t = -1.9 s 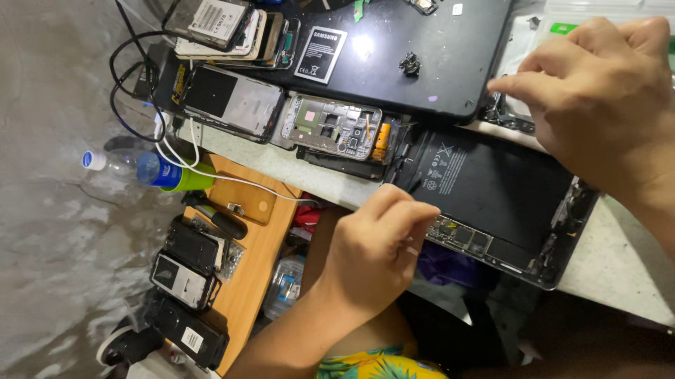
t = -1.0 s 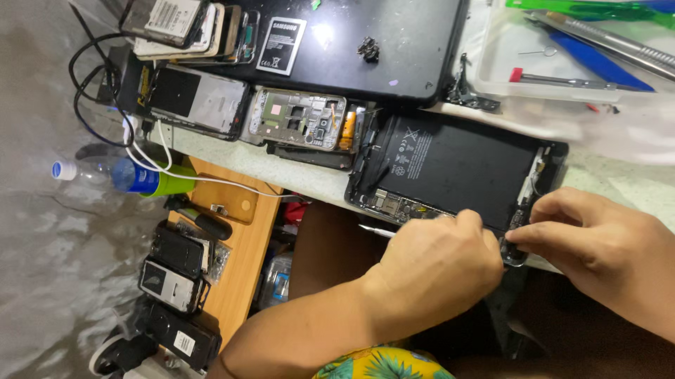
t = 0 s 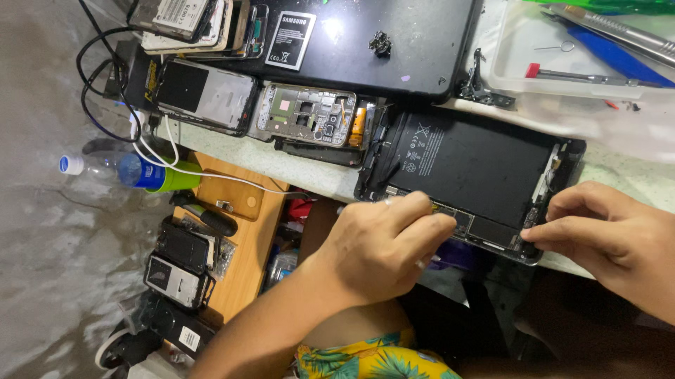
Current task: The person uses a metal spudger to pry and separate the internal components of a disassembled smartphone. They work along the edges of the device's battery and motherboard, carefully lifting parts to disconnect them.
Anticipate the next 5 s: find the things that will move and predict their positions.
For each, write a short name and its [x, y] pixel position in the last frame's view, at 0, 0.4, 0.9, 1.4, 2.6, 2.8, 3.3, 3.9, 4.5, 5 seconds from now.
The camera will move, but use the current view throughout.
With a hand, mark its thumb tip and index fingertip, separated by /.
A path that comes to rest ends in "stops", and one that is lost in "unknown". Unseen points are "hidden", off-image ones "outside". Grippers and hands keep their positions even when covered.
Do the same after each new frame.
metal spudger: [390, 203] [347, 221] [389, 205] [396, 213] [367, 210] [379, 228] [401, 260] [421, 261] [412, 249] [389, 212]
left hand: [433, 240]/[444, 229] [442, 242]/[447, 235] [480, 265]/[467, 256] [493, 259]/[471, 255] [306, 249]/[354, 243] [339, 252]/[383, 251] [428, 265]/[425, 250] [442, 263]/[444, 251] [424, 249]/[419, 241] [459, 277]/[469, 256]
right hand: [551, 247]/[528, 231] [549, 249]/[527, 231] [542, 259]/[532, 240] [549, 259]/[535, 238] [548, 269]/[524, 233] [541, 260]/[523, 230] [541, 263]/[521, 233] stops

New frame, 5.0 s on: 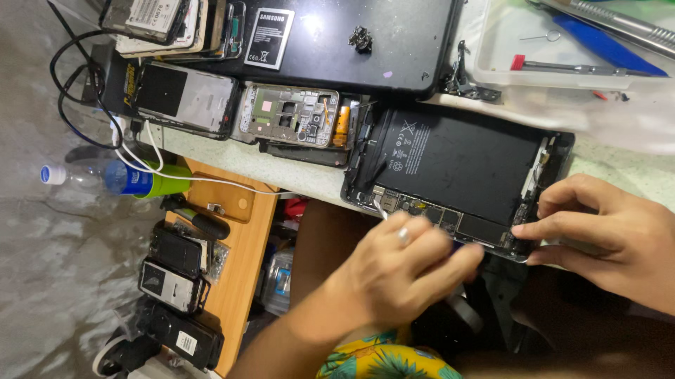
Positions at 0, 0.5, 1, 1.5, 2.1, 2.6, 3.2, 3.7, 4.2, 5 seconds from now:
metal spudger: [383, 213] [432, 186] [390, 168] [474, 276] [427, 188] [443, 190] [490, 29] [477, 50] [485, 33] [402, 219]
left hand: [456, 278]/[466, 256] [488, 264]/[476, 252] [469, 239]/[484, 219] [469, 247]/[472, 239] [498, 252]/[479, 244] [527, 255]/[520, 263] [454, 21]/[463, 18] [446, 46]/[448, 46] [462, 24]/[451, 14] [459, 235]/[458, 207]
right hand: [537, 261]/[518, 229] [537, 264]/[521, 231] [539, 261]/[520, 228] [534, 260]/[519, 228] [537, 262]/[525, 232] [543, 257]/[523, 227] [547, 254]/[530, 222] [546, 259]/[529, 227] [548, 258]/[531, 226] [540, 261]/[520, 229]

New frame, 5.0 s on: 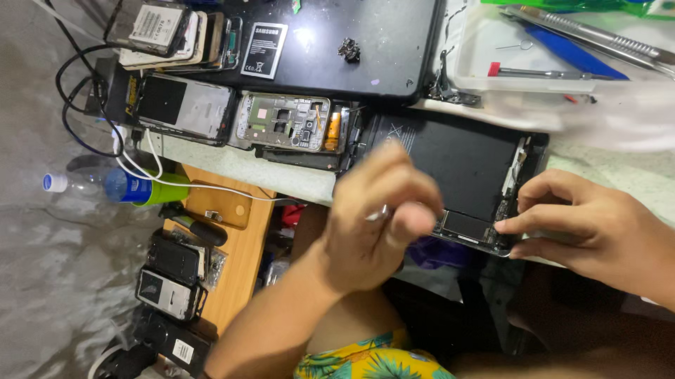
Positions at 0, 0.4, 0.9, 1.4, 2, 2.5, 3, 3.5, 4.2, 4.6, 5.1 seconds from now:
metal spudger: [378, 215] [426, 260] [419, 256] [407, 238] [428, 265] [431, 261] [402, 251] [470, 252] [468, 239] [433, 254] [465, 240]
left hand: [425, 227]/[431, 204] [457, 271]/[451, 249] [460, 263]/[447, 247] [447, 249]/[439, 240] [456, 269]/[443, 261] [452, 269]/[442, 261] [423, 253]/[420, 245] [453, 282]/[449, 276] [448, 270]/[452, 259] [453, 253]/[447, 249] [452, 267]/[453, 260]
right hand: [520, 259]/[501, 228] [515, 254]/[500, 224] [519, 255]/[501, 227] [517, 256]/[501, 226] [518, 256]/[503, 226] [516, 256]/[503, 225] [523, 242]/[516, 227] [523, 252]/[520, 227] [515, 251]/[513, 203] [513, 251]/[512, 229] [513, 257]/[501, 217]

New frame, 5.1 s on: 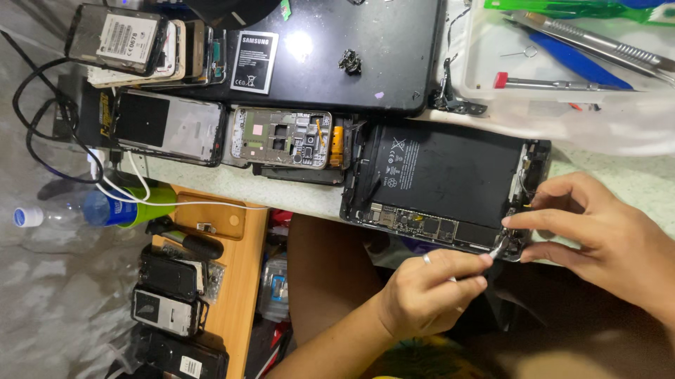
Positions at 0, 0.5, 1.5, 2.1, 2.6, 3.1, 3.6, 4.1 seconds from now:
metal spudger: [488, 257] [450, 264] [458, 250] [468, 247] [464, 258] [481, 257] [458, 256] [457, 255]
left hand: [477, 285]/[480, 279] [466, 272]/[457, 265] [439, 279]/[450, 247] [444, 274]/[459, 258] [450, 272]/[459, 263] [455, 277]/[471, 258] [438, 280]/[450, 259] [438, 276]/[446, 259]
right hand: [525, 260]/[511, 221] [545, 247]/[532, 236] [536, 250]/[519, 233] [533, 245]/[523, 232] [539, 245]/[524, 233] [533, 248]/[523, 229] [524, 248]/[506, 232] [537, 242]/[514, 231]

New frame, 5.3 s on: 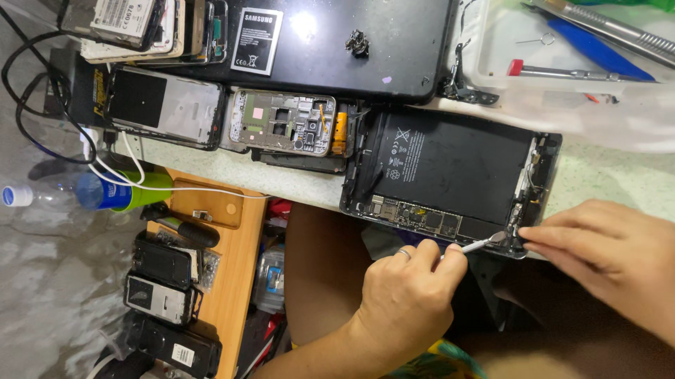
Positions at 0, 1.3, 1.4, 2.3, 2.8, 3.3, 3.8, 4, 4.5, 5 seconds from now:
metal spudger: [465, 248] [468, 251] [468, 252] [478, 256] [482, 257] [475, 254] stops
small black flex component: hidden [532, 220] [538, 213] [612, 141] [475, 49] hidden hidden hidden hidden hidden
left hand: [442, 272]/[453, 254] [445, 275]/[454, 264] [445, 276]/[454, 265] [450, 280]/[456, 279] [456, 284]/[462, 280] [448, 280]/[456, 278] [445, 272]/[462, 256] [444, 274]/[463, 258] [445, 275]/[461, 260] [448, 280]/[462, 261]
right hand: [535, 249]/[527, 228] [540, 229]/[544, 217] [546, 219]/[550, 210] [639, 151]/[639, 134] [494, 48]/[474, 36] [570, 95]/[557, 86] [552, 224]/[518, 208] [543, 235]/[518, 216] [542, 231]/[522, 225] [555, 228]/[520, 201]

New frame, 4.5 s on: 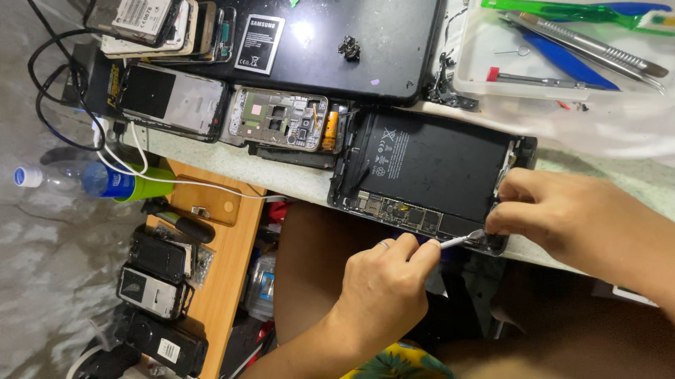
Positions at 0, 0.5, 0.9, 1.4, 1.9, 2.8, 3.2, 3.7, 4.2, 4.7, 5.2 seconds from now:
metal spudger: [444, 244] [444, 245] [462, 254] [472, 252] [460, 259] [465, 257] [479, 254] [469, 258] [469, 256] [478, 255] [465, 252]
left hand: [418, 265]/[433, 249] [419, 268]/[432, 249] [440, 282]/[450, 259] [458, 278]/[458, 260] [431, 280]/[446, 257] [442, 282]/[451, 257] [462, 281]/[457, 259] [459, 283]/[451, 265] [456, 277]/[451, 261] [470, 286]/[454, 283] [451, 276]/[447, 263]
right hand: [515, 230]/[496, 224] [525, 226]/[491, 198] [517, 225]/[496, 161] [518, 221]/[503, 152] [518, 227]/[501, 153] [516, 224]/[498, 159] [515, 226]/[497, 157] [508, 232]/[491, 156] stops

